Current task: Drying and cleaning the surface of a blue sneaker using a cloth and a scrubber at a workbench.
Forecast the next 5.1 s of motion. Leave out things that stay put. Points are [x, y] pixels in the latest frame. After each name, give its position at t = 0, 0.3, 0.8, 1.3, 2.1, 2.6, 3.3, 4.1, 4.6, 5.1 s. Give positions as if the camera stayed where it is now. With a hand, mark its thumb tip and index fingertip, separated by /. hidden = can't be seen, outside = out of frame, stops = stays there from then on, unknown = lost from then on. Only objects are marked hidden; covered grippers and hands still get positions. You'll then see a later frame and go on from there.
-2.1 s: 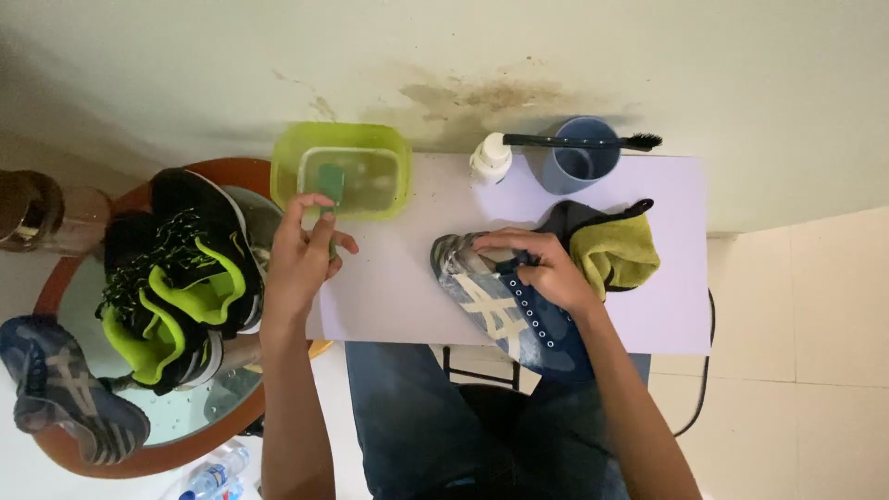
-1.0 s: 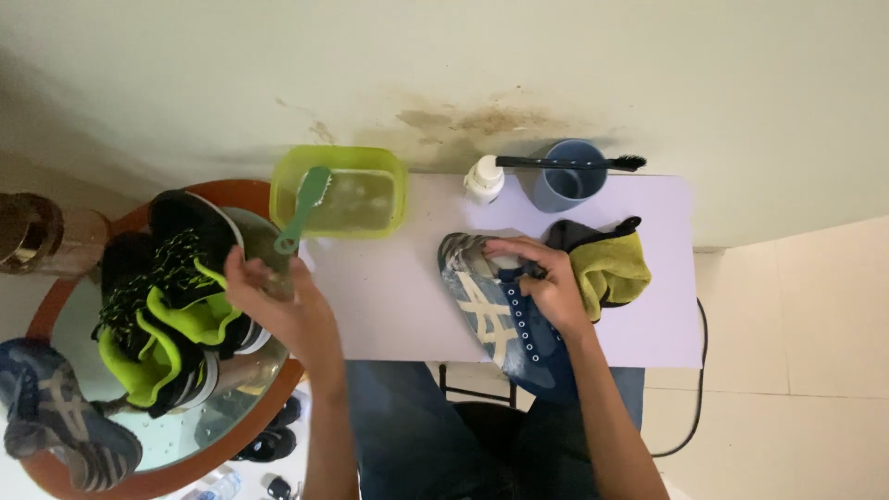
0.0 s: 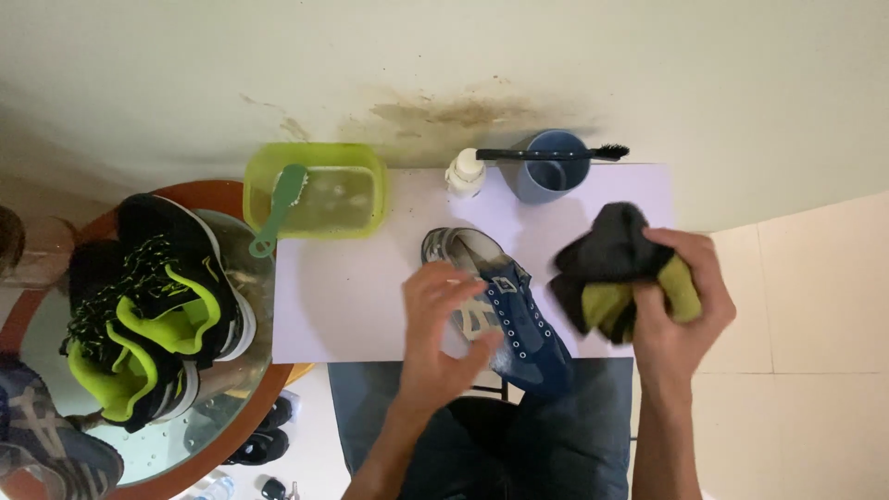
blue sneaker with white stripes: [506, 308] [506, 308] [506, 308] [506, 308] [482, 300] [499, 314] [500, 314] [497, 313] [487, 298] [491, 307]
yellow-green and grey cloth: [622, 272] [504, 326] [466, 324] [439, 370] [460, 374] [447, 308] [427, 311] [426, 308] [445, 345] [443, 351]
left hand: [500, 328]/[483, 286] [505, 348]/[473, 256] [389, 296]/[411, 297] [359, 306]/[346, 296] [503, 382]/[519, 375] [444, 299]/[458, 275] [445, 271]/[464, 257] [407, 271]/[438, 258] [479, 349]/[488, 349] [481, 351]/[496, 357]
right hand: [650, 286]/[649, 239] [527, 331]/[513, 275] [517, 316]/[510, 298] [490, 420]/[508, 371] [493, 281]/[497, 235] [495, 276]/[493, 234] [500, 281]/[492, 239] stops

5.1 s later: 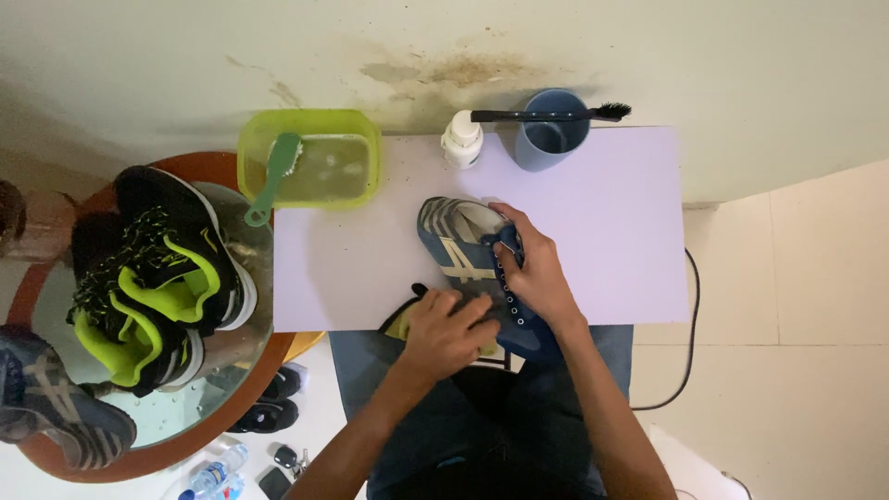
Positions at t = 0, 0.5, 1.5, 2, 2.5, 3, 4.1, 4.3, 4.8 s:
blue sneaker with white stripes: [486, 275] [487, 270] [504, 278] [496, 280] [503, 272] [500, 269] [506, 266] [511, 262] [515, 274]
yellow-green and grey cloth: [438, 318] [437, 308] [443, 300] [440, 287] [447, 290] [442, 301] [421, 250] [417, 233] [406, 224]
left hand: [475, 317]/[491, 324] [461, 305]/[480, 315] [473, 291]/[489, 281] [431, 265]/[458, 233] [493, 305]/[500, 282] [506, 315]/[499, 289] [413, 213]/[416, 195] [460, 206]/[455, 190] [545, 112]/[534, 96]
right hand: [498, 246]/[489, 200] [495, 244]/[487, 202] [506, 240]/[491, 205] [507, 237]/[490, 203] [509, 236]/[493, 201] [506, 237]/[492, 203] [533, 237]/[542, 205] [540, 234]/[542, 219] [534, 253]/[538, 227]

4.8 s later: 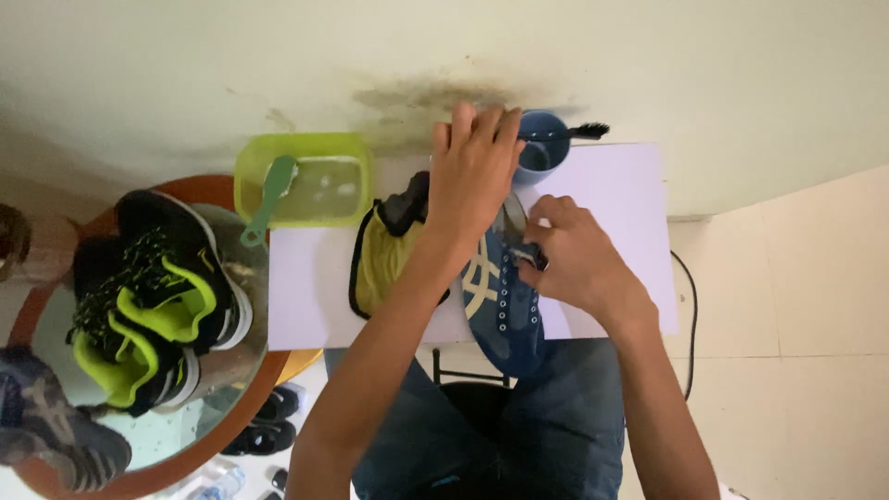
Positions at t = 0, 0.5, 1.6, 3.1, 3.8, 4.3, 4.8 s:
blue sneaker with white stripes: [503, 289] [503, 295] [493, 283] [479, 281] stops
long thin black brush: [545, 135] [546, 134] [497, 228] [463, 279] [449, 301] stops
left hand: [525, 134]/[514, 119] [506, 135]/[510, 140] [480, 248]/[485, 224] [436, 292]/[446, 277] [412, 336]/[416, 320] [425, 321]/[430, 317] [421, 312]/[425, 307]
right hand: [522, 268]/[525, 242] [503, 279]/[517, 255] [510, 270]/[504, 293] [503, 267]/[521, 240] [509, 276]/[520, 221] [518, 276]/[528, 218] [517, 275]/[523, 218]

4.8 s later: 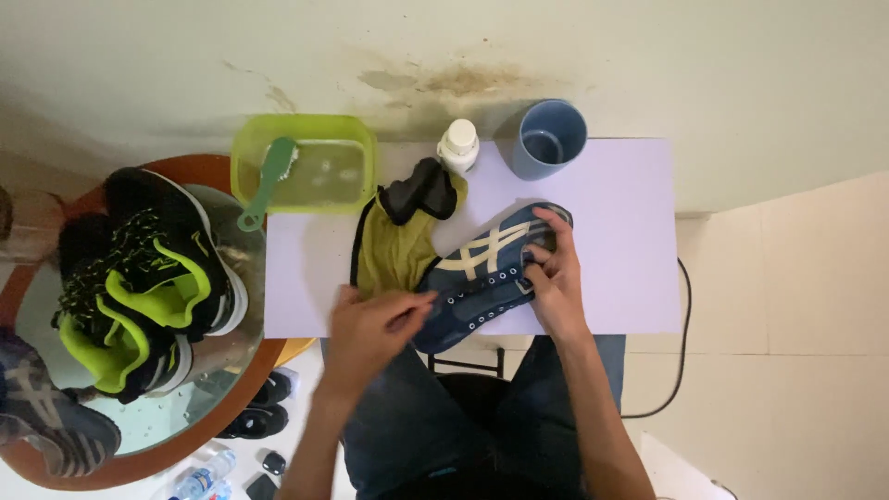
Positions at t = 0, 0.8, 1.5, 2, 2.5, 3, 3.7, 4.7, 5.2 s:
blue sneaker with white stripes: [488, 278] [492, 273] [504, 289] [514, 293] [520, 268] stops
long thin black brush: [456, 296] [477, 283] [452, 288] [458, 287] [450, 280] [451, 277] [498, 320] [454, 285] [455, 275]
left hand: [428, 306]/[433, 301] [461, 292]/[468, 289] [437, 308]/[445, 294] [446, 301]/[452, 282] [441, 296]/[446, 283] [441, 306]/[447, 305] [493, 327]/[494, 327] [464, 311]/[469, 321] [452, 299]/[457, 304]
right hand: [525, 270]/[535, 212] [525, 269]/[536, 210] [557, 296]/[555, 307] [536, 297]/[518, 310] [537, 300]/[531, 301] [544, 293]/[526, 283] [539, 306]/[528, 293] [535, 302]/[524, 284] [534, 302]/[525, 305]

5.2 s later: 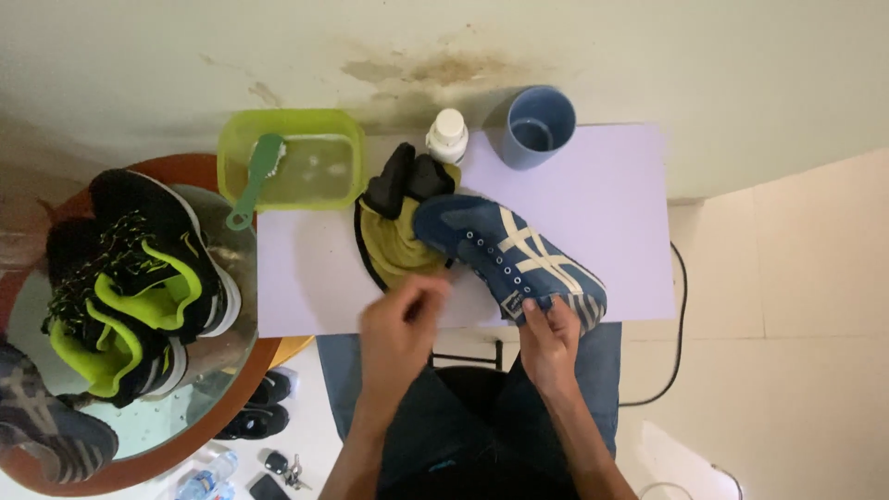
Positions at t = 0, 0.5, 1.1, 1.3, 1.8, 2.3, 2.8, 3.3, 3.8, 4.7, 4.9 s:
long thin black brush: [447, 267] [483, 279] [477, 269] [408, 226] [464, 253] [493, 284] [462, 255] [407, 230] [454, 253] [462, 329] [472, 337]
left hand: [445, 291]/[450, 296] [483, 275]/[476, 271] [490, 245]/[468, 261] [408, 208]/[402, 225] [474, 232]/[444, 242] [497, 260]/[478, 268] [455, 231]/[432, 240] [428, 220]/[405, 231] [454, 238]/[429, 259] [474, 295]/[484, 261] [493, 309]/[495, 265]
right hand: [528, 291]/[518, 294] [523, 289]/[511, 267] [519, 304]/[520, 258] [520, 304]/[519, 261] [518, 308]/[520, 264] [519, 306]/[516, 262] [521, 312]/[518, 270] [521, 304]/[514, 262] [521, 305]/[517, 259] [522, 298]/[513, 261] [520, 300]/[507, 265]

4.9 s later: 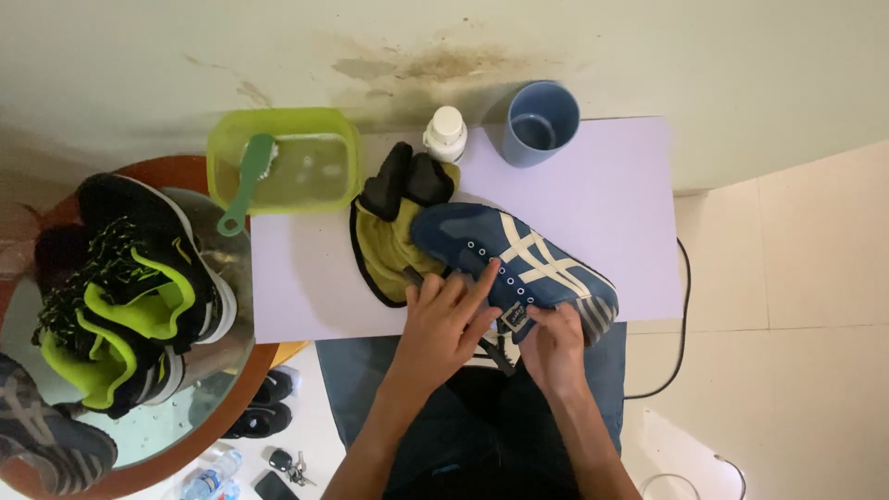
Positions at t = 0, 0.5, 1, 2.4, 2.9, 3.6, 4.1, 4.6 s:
long thin black brush: [479, 340] [474, 332] [469, 324] [480, 328] [484, 329] [477, 344] [466, 335] [463, 331]
left hand: [501, 311]/[502, 266] [495, 306]/[500, 262] [484, 292]/[491, 256] [492, 282]/[474, 290] [495, 285]/[481, 295] [502, 281]/[478, 291] [488, 268]/[471, 286] [481, 261]/[463, 277]
right hand: [528, 301]/[515, 265] [532, 300]/[519, 265] [535, 306]/[528, 259] [507, 263]/[531, 263] [508, 266]/[541, 260] [537, 268]/[546, 266] [530, 248]/[537, 246] [535, 245]/[538, 246]

